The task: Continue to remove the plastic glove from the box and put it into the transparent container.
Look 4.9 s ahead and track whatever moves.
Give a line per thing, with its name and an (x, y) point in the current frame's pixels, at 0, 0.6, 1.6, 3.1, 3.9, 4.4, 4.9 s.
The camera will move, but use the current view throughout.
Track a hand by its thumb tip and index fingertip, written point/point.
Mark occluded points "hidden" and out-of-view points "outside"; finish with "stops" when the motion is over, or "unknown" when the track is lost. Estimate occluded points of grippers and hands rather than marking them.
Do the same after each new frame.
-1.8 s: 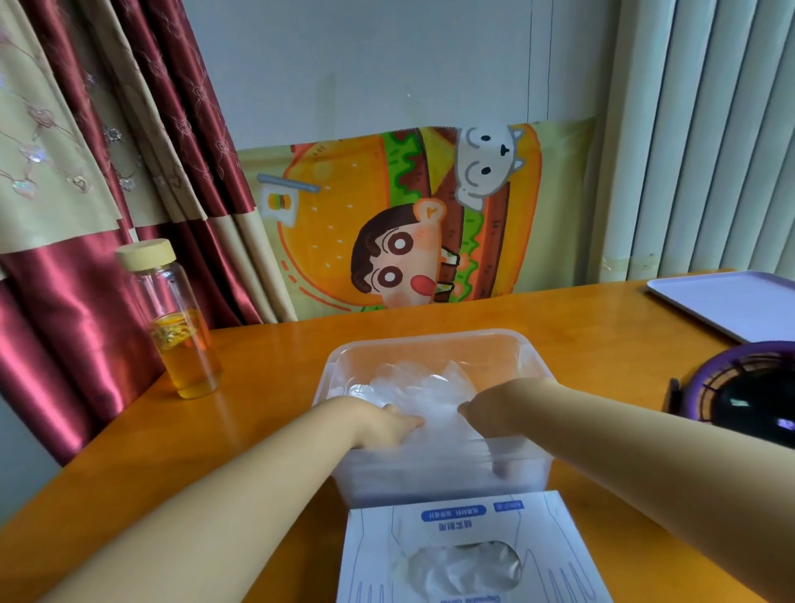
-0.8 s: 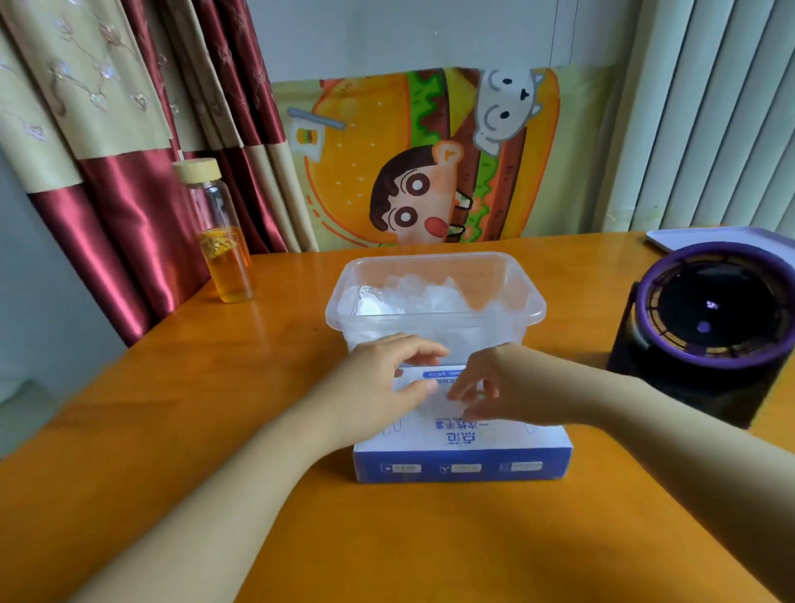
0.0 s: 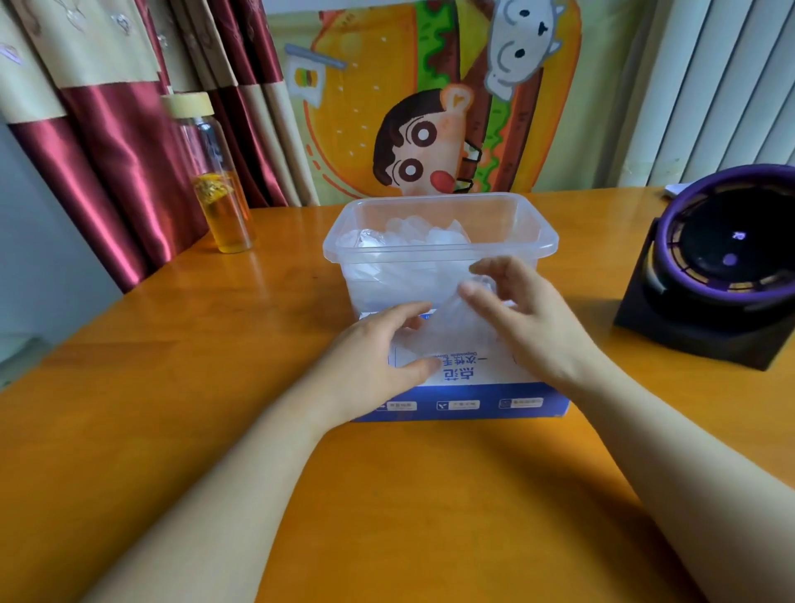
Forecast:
clear plastic glove: (452, 326) (489, 213) (383, 209) (441, 216) (432, 241) (415, 194) (415, 194)
left hand: (444, 356)/(437, 293) (464, 328)/(445, 277) (326, 170)/(351, 171) (421, 223)/(422, 212) (402, 278)/(401, 282) (414, 205)/(425, 209) (453, 385)/(460, 305)
right hand: (454, 287)/(462, 282) (489, 185)/(489, 164) (483, 173)/(491, 185) (472, 246)/(465, 206) (469, 285)/(457, 266) (448, 242)/(437, 243) (443, 336)/(439, 334)

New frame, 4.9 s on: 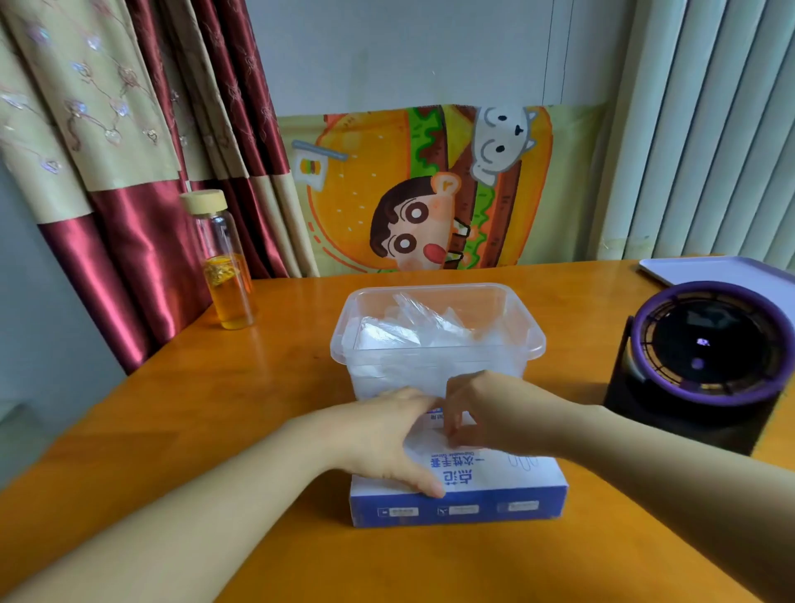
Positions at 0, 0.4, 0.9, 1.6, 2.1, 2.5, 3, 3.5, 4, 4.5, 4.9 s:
clear plastic glove: (435, 429) (463, 409) (445, 328) (482, 364) (474, 300) (368, 352) (371, 308) (424, 294) (445, 283) (393, 282) (389, 269)
left hand: (454, 492)/(457, 402) (457, 488)/(456, 408) (416, 328)/(390, 282) (462, 353)/(482, 327) (435, 400)/(427, 398) (307, 292)/(320, 282) (315, 262)/(325, 248) (419, 191)/(428, 192) (424, 216)/(435, 237) (376, 260)/(390, 250) (386, 237)/(410, 239)
right hand: (442, 436)/(437, 432) (441, 348)/(448, 355) (465, 264)/(467, 280) (438, 304)/(438, 329) (524, 207)/(521, 235) (433, 444)/(433, 438) (429, 422)/(411, 408) (394, 254)/(407, 165) (439, 244)/(453, 183) (481, 263)/(502, 204) (422, 200)/(436, 167)

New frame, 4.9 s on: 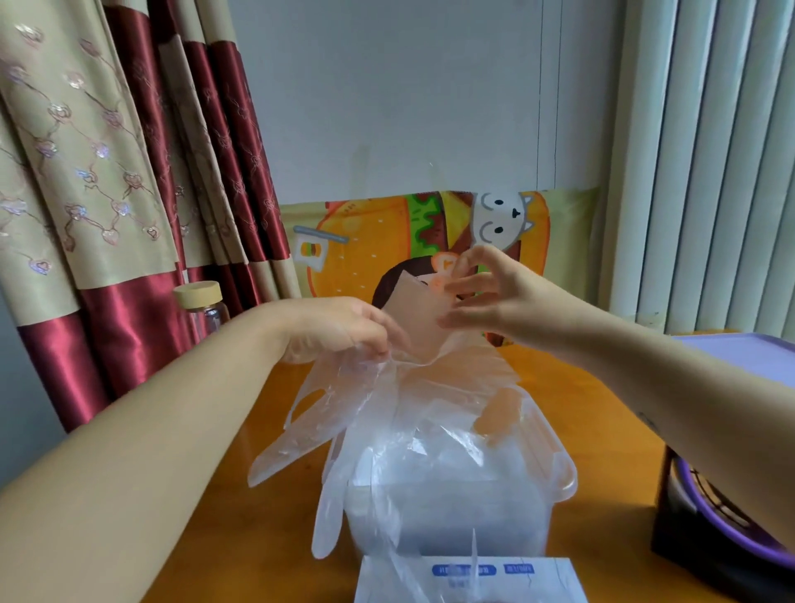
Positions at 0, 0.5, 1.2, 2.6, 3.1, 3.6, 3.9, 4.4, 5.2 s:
clear plastic glove: (391, 385) (390, 372) (450, 434) (436, 470) (436, 470) hidden hidden hidden hidden
clear plastic glove: (447, 600) (447, 600) (447, 600) (447, 600) (462, 596) (458, 514) (451, 510) (435, 477) (397, 376)
left hand: (387, 350)/(414, 352) (374, 340)/(401, 346) (439, 467)/(428, 412) (457, 553)/(478, 524) outside/(461, 558) (424, 502)/(429, 508) (385, 476)/(395, 476) (389, 453)/(398, 453) (428, 429)/(419, 362)
right hand: (427, 323)/(440, 281) (421, 346)/(389, 309) (476, 434)/(467, 378) outside/(486, 562) (475, 570)/(494, 587) (490, 526)/(491, 500) (535, 496)/(535, 502) (485, 476)/(470, 486) (439, 385)/(409, 323)

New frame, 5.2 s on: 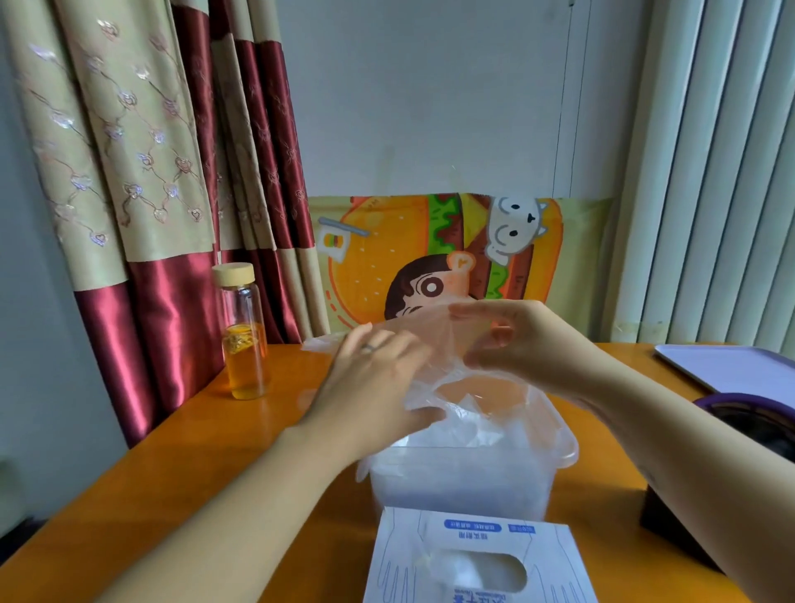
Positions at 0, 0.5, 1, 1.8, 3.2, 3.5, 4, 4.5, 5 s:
clear plastic glove: (429, 348) (459, 392) (459, 427) (444, 438) (444, 438) hidden hidden hidden hidden
clear plastic glove: hidden hidden hidden (468, 568) (497, 476) (477, 436) (503, 405) (447, 396) (463, 380)
left hand: (453, 396)/(445, 340) (447, 427)/(454, 417) (418, 444)/(428, 445) (442, 419)/(465, 401) (468, 576)/(461, 513) (476, 473)/(433, 389) (554, 392)/(504, 334) (459, 352)/(459, 363) (430, 365)/(427, 350)
right hand: (465, 358)/(441, 304) (489, 404)/(489, 365) (495, 450)/(504, 419) (478, 457)/(465, 445) (506, 377)/(505, 384) (497, 377)/(494, 390) (500, 363)/(499, 361) (526, 324)/(516, 349) (523, 370)/(508, 348)

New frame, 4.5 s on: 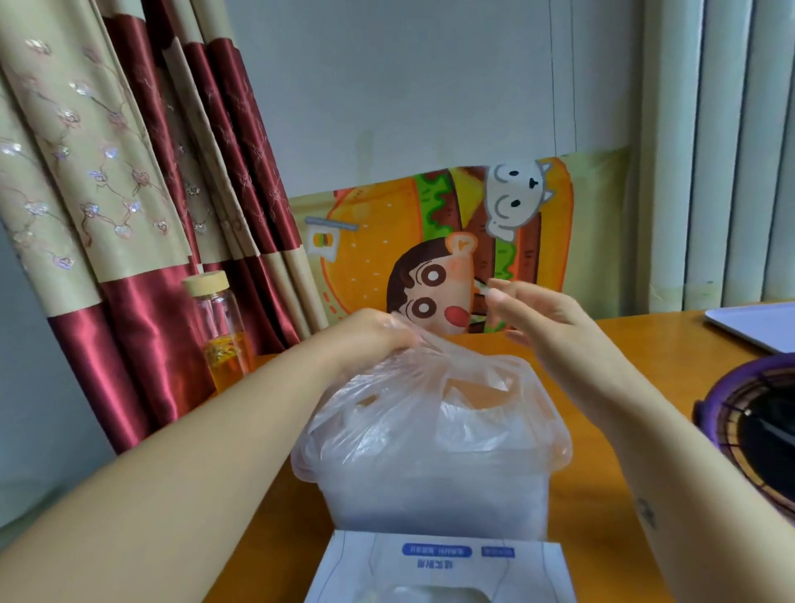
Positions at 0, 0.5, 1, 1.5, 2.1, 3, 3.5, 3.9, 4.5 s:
clear plastic glove: (410, 392) (433, 371) (444, 424) (424, 430) stops
clear plastic glove: hidden hidden hidden outside outside outside outside (417, 596) (399, 547)
blue and white glove box: (441, 572) (441, 572) (441, 572) (441, 572) (441, 572) (441, 572) (441, 572) (441, 572) outside
left hand: (424, 339)/(426, 351) (397, 357)/(399, 341) (393, 453)/(418, 428) (405, 422)/(421, 393) outside/(448, 576) (422, 582)/(429, 587) outside/(436, 588) (410, 532)/(420, 548) (344, 464)/(358, 463)
right hand: (481, 290)/(474, 325) (501, 353)/(483, 328) (469, 437)/(480, 407) (435, 391)/(429, 378) outside/(434, 570) outside/(410, 555) outside/(410, 558) outside/(413, 587) outside

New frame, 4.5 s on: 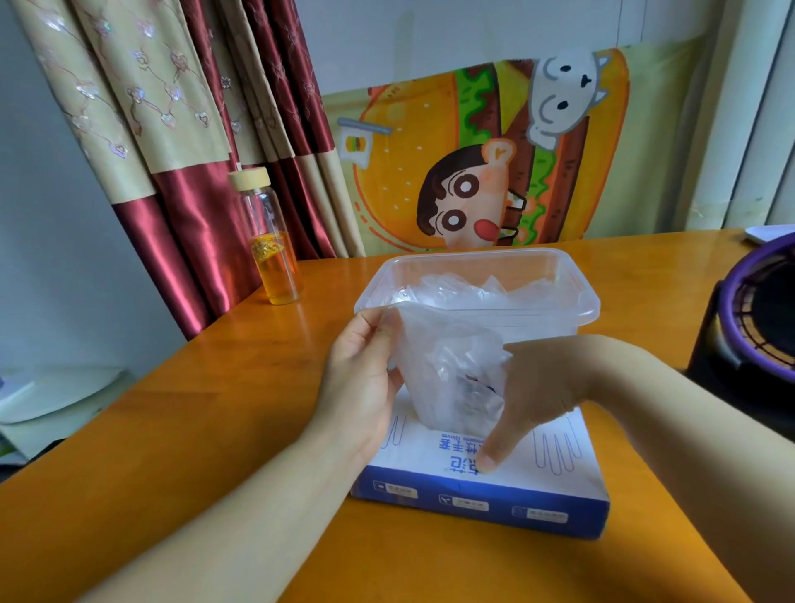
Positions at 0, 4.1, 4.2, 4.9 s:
clear plastic glove: (447, 367) (376, 236) (380, 231) (435, 281)
blue and white glove box: (479, 460) (441, 431) stops
right hand: (469, 470)/(476, 426) (434, 219)/(434, 216) (423, 193)/(411, 191) (493, 259)/(474, 233)

